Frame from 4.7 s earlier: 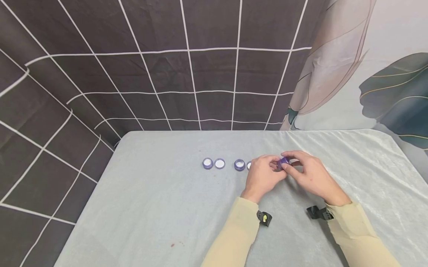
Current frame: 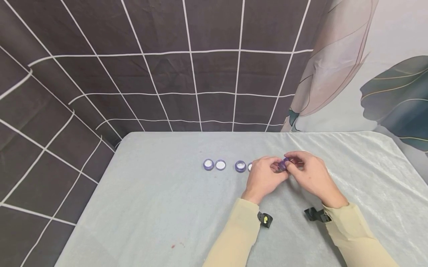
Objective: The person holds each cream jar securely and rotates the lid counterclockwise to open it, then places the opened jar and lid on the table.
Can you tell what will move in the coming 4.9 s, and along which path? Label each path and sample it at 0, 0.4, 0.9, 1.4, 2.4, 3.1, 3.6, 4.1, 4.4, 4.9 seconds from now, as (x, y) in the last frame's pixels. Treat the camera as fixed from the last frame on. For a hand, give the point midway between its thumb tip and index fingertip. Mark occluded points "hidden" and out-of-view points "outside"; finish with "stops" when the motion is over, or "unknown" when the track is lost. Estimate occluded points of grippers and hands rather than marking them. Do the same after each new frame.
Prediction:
purple jar lid with white liner: (286, 161) (286, 161) (286, 161) (286, 161) (290, 160) (297, 158) (300, 159) (303, 161) (302, 163) (303, 165)
right hand: (290, 159) (290, 159) (290, 159) (290, 159) (294, 158) (298, 158) (301, 158) (305, 160) (304, 162) (306, 165)

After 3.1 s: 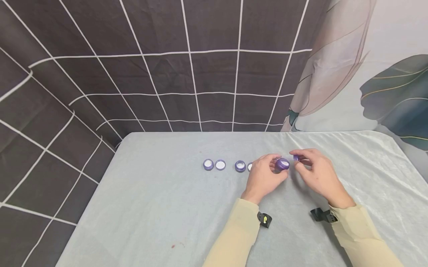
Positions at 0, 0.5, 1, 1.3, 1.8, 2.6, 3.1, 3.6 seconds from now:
purple jar lid with white liner: (296, 158) (300, 159) (303, 161) (302, 162) (303, 165) (301, 167) stops
right hand: (297, 157) (300, 158) (304, 159) (304, 161) (306, 165) (303, 167) stops

